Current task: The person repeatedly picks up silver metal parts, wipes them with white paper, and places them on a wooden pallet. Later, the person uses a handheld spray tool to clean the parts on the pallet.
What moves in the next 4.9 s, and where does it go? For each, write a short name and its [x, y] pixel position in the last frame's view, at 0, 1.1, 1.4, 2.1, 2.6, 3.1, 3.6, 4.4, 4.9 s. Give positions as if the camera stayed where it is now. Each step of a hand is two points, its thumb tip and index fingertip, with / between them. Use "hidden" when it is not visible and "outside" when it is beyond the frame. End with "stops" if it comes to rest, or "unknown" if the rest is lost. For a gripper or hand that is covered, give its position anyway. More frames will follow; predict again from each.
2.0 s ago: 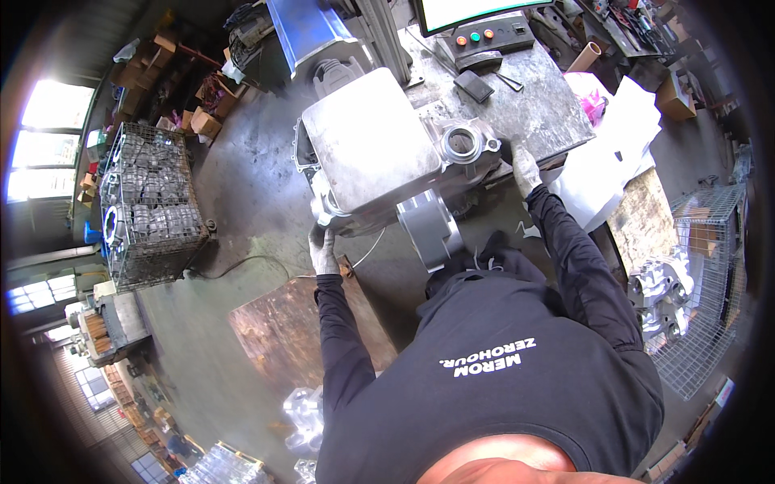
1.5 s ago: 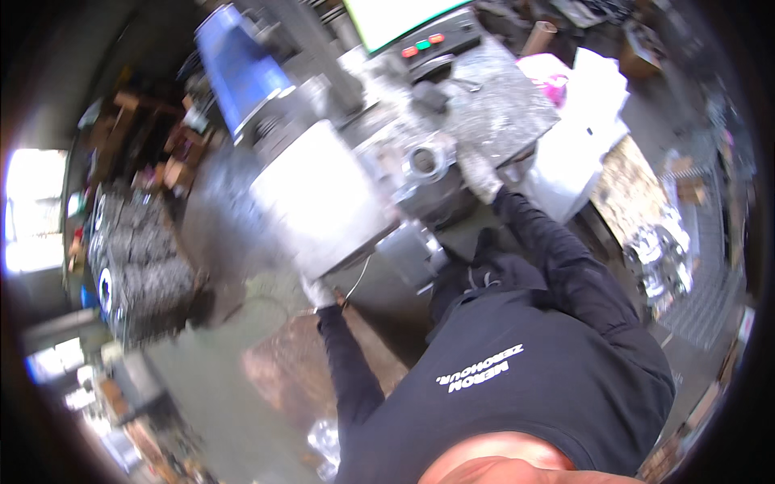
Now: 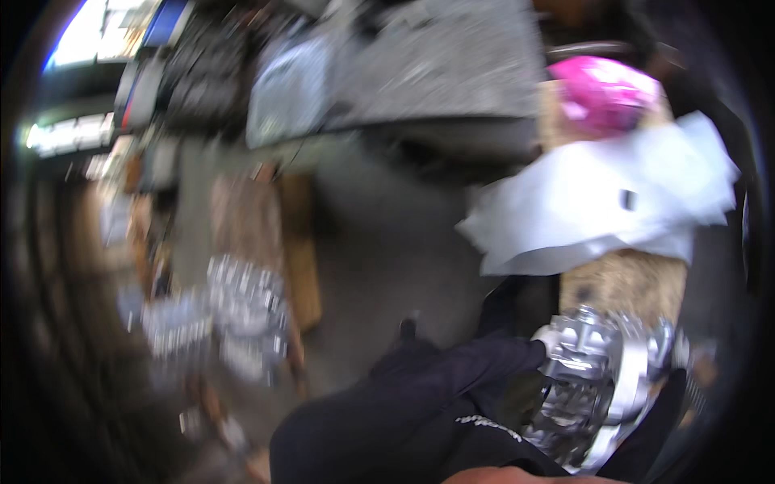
silver cast metal housing: hidden [221, 294] [221, 294] [221, 294] [217, 291] [222, 286] [216, 244] [245, 229] [242, 229]
left hand: [561, 326]/[564, 332] [377, 419]/[380, 417] [383, 427]/[388, 426] [225, 335]/[220, 333] [225, 321]/[227, 320] [234, 326]/[229, 322] [229, 323]/[228, 321] [274, 261]/[282, 258] [285, 257]/[292, 249]
right hand: [674, 331]/[681, 327] [365, 364]/[366, 355] [313, 344]/[312, 335] [223, 297]/[223, 288] [226, 270]/[234, 261] [222, 259]/[229, 256] [234, 214]/[244, 211] [276, 205]/[279, 205] [238, 229]/[243, 221]

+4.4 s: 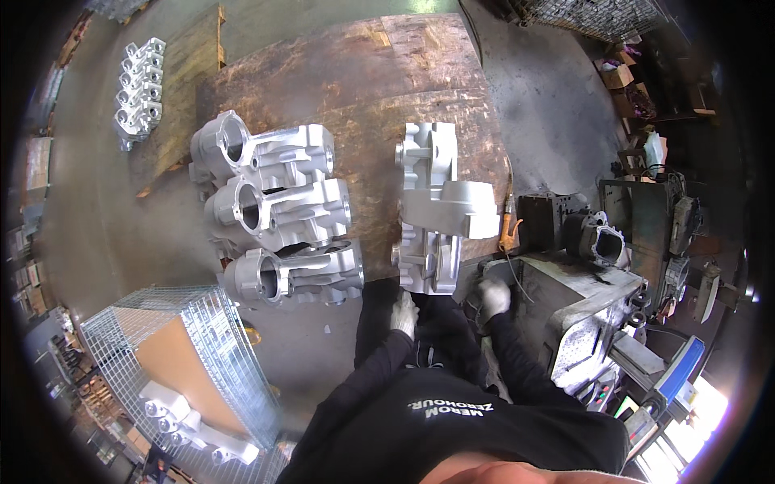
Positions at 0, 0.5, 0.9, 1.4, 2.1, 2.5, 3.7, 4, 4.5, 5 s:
silver cast metal housing: [436, 208] [439, 207] [466, 255] [538, 349] [584, 397] [577, 389] [572, 374] [570, 377] [569, 381] [562, 383]
left hand: [406, 293]/[412, 298] [404, 281]/[410, 272] [391, 284]/[406, 284] [437, 245]/[442, 243] [607, 286]/[602, 290] [592, 280]/[593, 280] [598, 280]/[589, 278] [595, 280]/[587, 277] [596, 282]/[588, 280] [590, 280]/[585, 278]
right hand: [481, 282]/[479, 283] [406, 128]/[414, 121] [489, 153]/[496, 162] [571, 360]/[565, 349] [558, 413]/[558, 405] [557, 403]/[556, 396] [540, 386]/[546, 384] stops

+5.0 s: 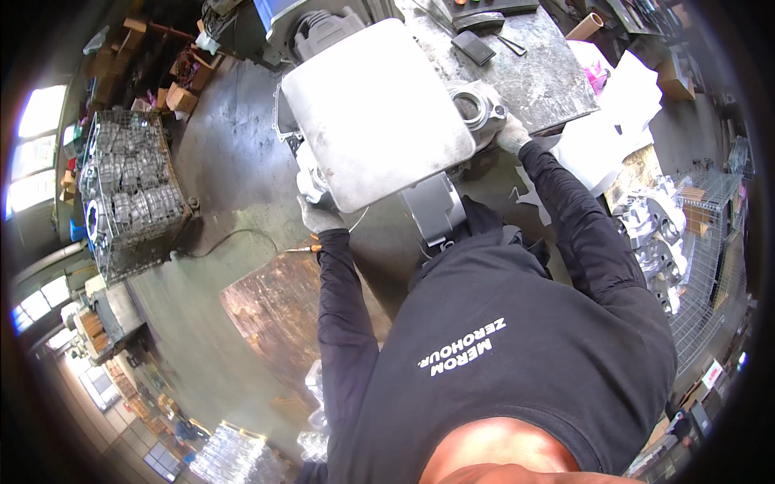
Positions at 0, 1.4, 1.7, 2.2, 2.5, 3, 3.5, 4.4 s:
silver cast metal housing: [421, 181] [412, 168] stops
left hand: [299, 196]/[308, 185] [422, 334]/[418, 332] [423, 330]/[405, 324] [491, 366]/[487, 365] [497, 378]/[493, 376] [499, 401]/[494, 398] [506, 397]/[502, 394] [523, 366]/[518, 364]
right hand: [492, 129]/[492, 115] [485, 80]/[485, 58] [517, 90]/[519, 81] [497, 238]/[492, 224] [433, 293]/[431, 283] [440, 383]/[436, 378] [505, 312]/[503, 306] [534, 238]/[531, 230]

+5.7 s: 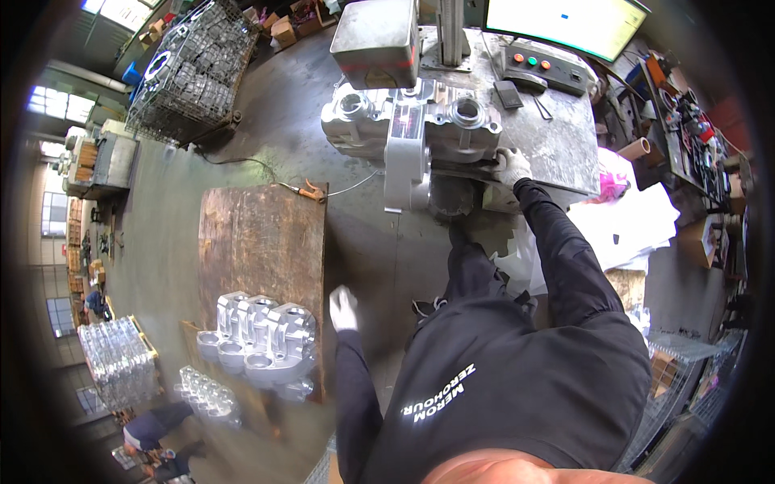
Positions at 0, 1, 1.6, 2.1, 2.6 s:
silver cast metal housing: [409, 131] [411, 146] stops
left hand: [343, 292]/[344, 288] [324, 127]/[321, 132] [370, 265]/[367, 270] [390, 297]/[390, 300] [396, 307]/[396, 310]
right hand: [497, 170]/[501, 150] [496, 165]/[500, 156] [491, 170]/[498, 156] [486, 164]/[492, 157] [519, 122]/[516, 113]

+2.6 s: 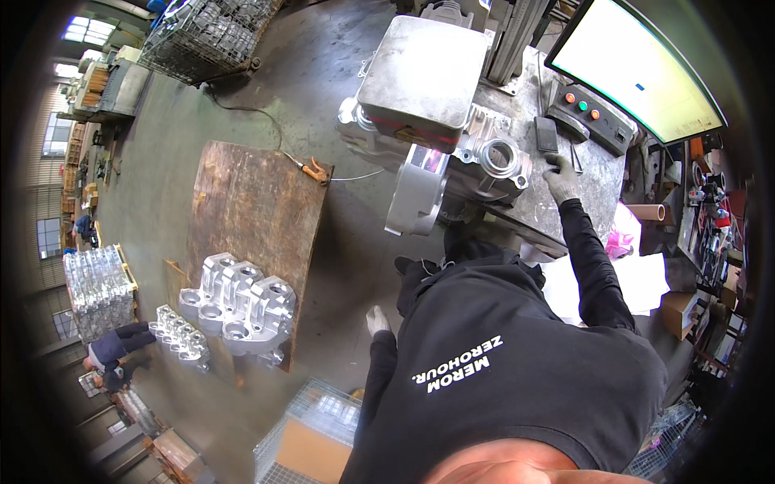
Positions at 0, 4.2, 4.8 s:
left hand: [375, 305]/[374, 306] [385, 328]/[383, 329] [396, 365]/[395, 369]

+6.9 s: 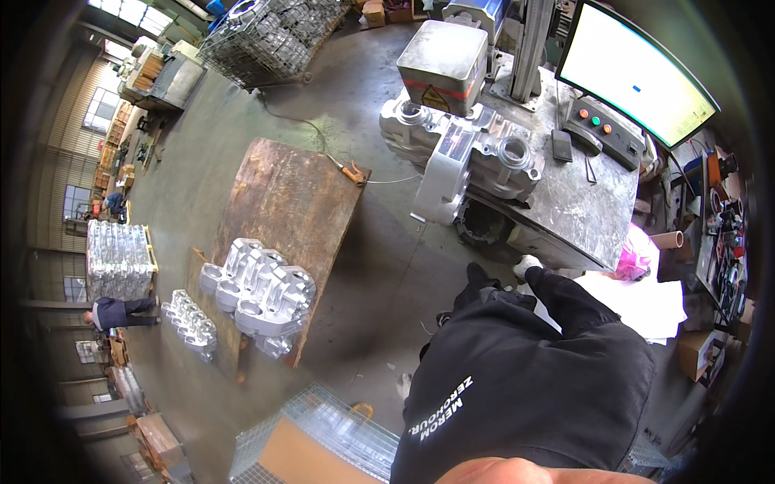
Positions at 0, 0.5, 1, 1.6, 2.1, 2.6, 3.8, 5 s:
left hand: [404, 373]/[403, 373] [405, 372]/[407, 372] [408, 373]/[414, 375] [410, 374]/[411, 373] [406, 388]/[402, 388] [380, 418]/[377, 416] [254, 440]/[257, 448] [188, 346]/[192, 347]
right hand: [514, 268]/[516, 266] [506, 263]/[507, 262] [509, 260]/[511, 259] [510, 264]/[514, 261] [500, 259]/[504, 257] [437, 291]/[437, 287] [229, 363]/[227, 359] [165, 296]/[166, 293]

